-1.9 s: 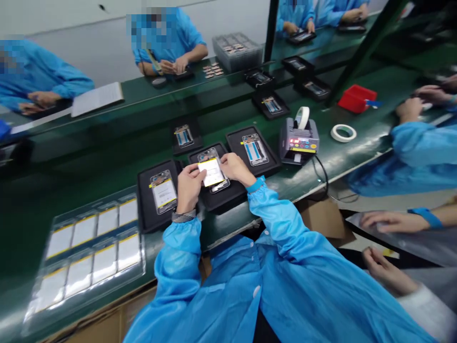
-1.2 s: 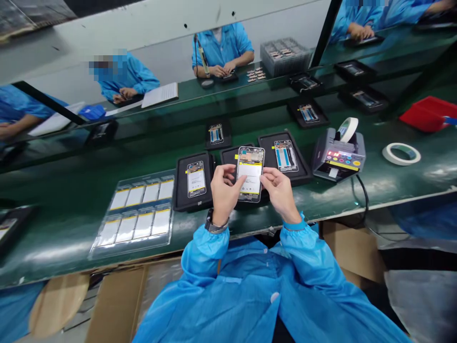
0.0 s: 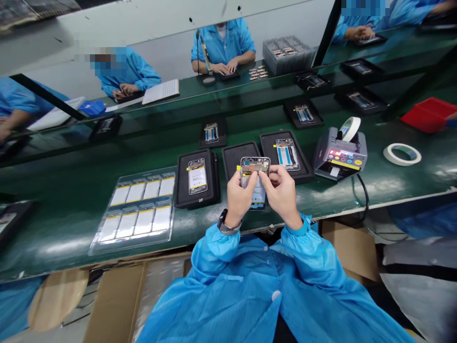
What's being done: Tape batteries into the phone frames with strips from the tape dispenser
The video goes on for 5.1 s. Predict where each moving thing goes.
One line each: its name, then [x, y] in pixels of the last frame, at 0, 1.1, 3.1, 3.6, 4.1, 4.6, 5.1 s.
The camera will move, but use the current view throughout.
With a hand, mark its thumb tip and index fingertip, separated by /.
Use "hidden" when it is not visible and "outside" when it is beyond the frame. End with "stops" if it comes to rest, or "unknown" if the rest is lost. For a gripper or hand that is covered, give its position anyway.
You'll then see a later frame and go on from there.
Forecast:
white battery with yellow edges: [254, 189] [192, 178] stops
phone frame: [254, 182] [191, 175] stops
black foam tray: [239, 162] [246, 173] [191, 179] stops
white battery with yellow edges: hidden hidden hidden [134, 168] [214, 152] [234, 167] [243, 182]
phone frame: [211, 131] [211, 131] [185, 138] [183, 131] [191, 150] [215, 163] [223, 174]
left hand: [257, 173]/[255, 173] [235, 166]/[229, 166] unknown
right hand: [260, 174]/[265, 174] [269, 176]/[270, 177] [199, 140]/[203, 138] [198, 127]/[201, 129] [228, 157]/[236, 156] [246, 178]/[248, 174] [244, 167]/[247, 169]

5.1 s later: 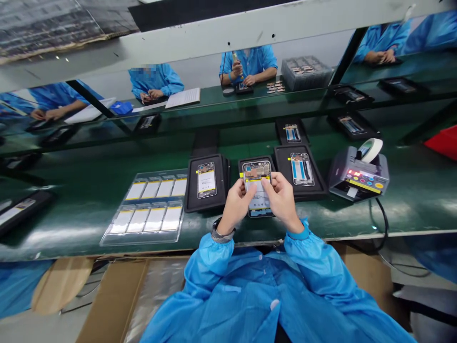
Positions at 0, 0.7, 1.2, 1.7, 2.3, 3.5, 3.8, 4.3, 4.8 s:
white battery with yellow edges: [258, 192] [262, 200] [262, 201] [267, 207] [267, 200] [265, 189] stops
phone frame: [258, 188] [261, 192] [262, 193] [270, 205] [269, 197] [264, 185] stops
strip of white tape: hidden hidden hidden hidden [352, 190] [276, 203] [273, 202] [271, 199] hidden
left hand: [259, 186]/[256, 184] [263, 184]/[261, 188] [265, 184]/[262, 188] [268, 196]/[266, 194] [269, 194]/[266, 191] [264, 185]/[262, 180] stops
right hand: [262, 178]/[263, 180] [265, 184]/[266, 186] [266, 184]/[269, 189] [306, 189]/[305, 193] [353, 192]/[357, 200] [277, 203]/[278, 209] [275, 201]/[276, 208] [271, 202]/[275, 209] [268, 199]/[275, 201]

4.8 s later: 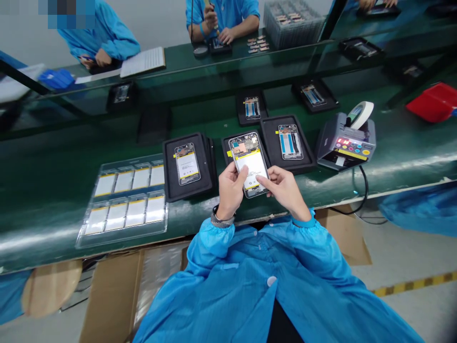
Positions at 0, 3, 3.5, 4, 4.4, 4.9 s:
white battery with yellow edges: [252, 170] [118, 128] stops
phone frame: [251, 166] [118, 127] stops
white battery with yellow edges: hidden hidden [232, 161] [259, 169] [257, 175] [253, 177]
phone frame: [251, 107] [232, 81] [237, 162] [269, 170] [264, 172] [257, 171]
left hand: [250, 167]/[248, 161] [98, 156]/[91, 168] [231, 161]/[226, 154] [257, 168]/[245, 158] [255, 162]/[253, 165] [253, 156]/[253, 160]
right hand: [257, 179]/[265, 180] [255, 86]/[255, 90] [256, 161]/[256, 162] [273, 173]/[270, 171] [266, 171]/[268, 169] [261, 165]/[263, 163]

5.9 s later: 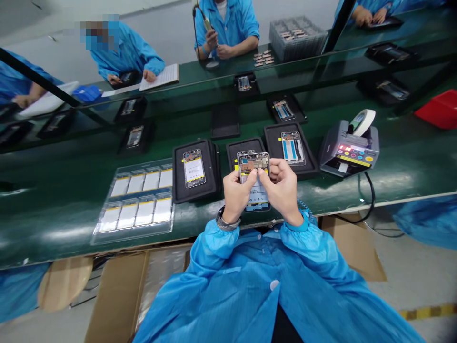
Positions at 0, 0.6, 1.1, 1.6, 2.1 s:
white battery with yellow edges: [256, 190] [259, 178] [260, 170] [259, 166] [260, 164]
phone frame: [255, 181] [259, 174] [259, 167] [258, 162] [259, 160]
strip of white tape: hidden [345, 169] [343, 171] [270, 177] [269, 177]
left hand: [260, 169]/[256, 173] [259, 180]/[256, 175] [261, 172]/[256, 168] [262, 168]/[257, 166] [262, 168]/[257, 166]
right hand: [258, 170]/[265, 166] [340, 167]/[341, 173] [343, 166]/[345, 175] [269, 179]/[271, 184] [269, 178]/[271, 184]

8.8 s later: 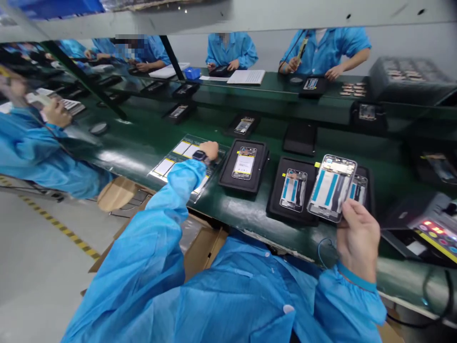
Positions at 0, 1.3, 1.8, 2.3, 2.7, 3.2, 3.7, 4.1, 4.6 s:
white battery with yellow edges: hidden [305, 194] [302, 201] [302, 205] [301, 207] [295, 208] [302, 206] [306, 194] [308, 192]
phone frame: [332, 188] [306, 192] [304, 195] [304, 198] [303, 199] [296, 204] [303, 204] [307, 190] [308, 188]
strip of white tape: hidden hidden hidden hidden hidden [428, 245] [417, 246] [341, 222] [315, 209]
left hand: [221, 150]/[217, 152] [305, 194]/[295, 190] [312, 185]/[307, 187] [311, 189]/[306, 191] [312, 192]/[304, 195] [309, 194]/[303, 197] [311, 206]/[306, 196] [314, 195]/[307, 185] [318, 193]/[310, 183]
right hand: [342, 203]/[342, 199] [318, 203]/[313, 202] [312, 198]/[313, 198] [314, 190]/[315, 193] [314, 193]/[316, 198] [416, 238]/[404, 242] [421, 245]/[417, 252] [347, 225]/[342, 228] [317, 211]/[314, 217]

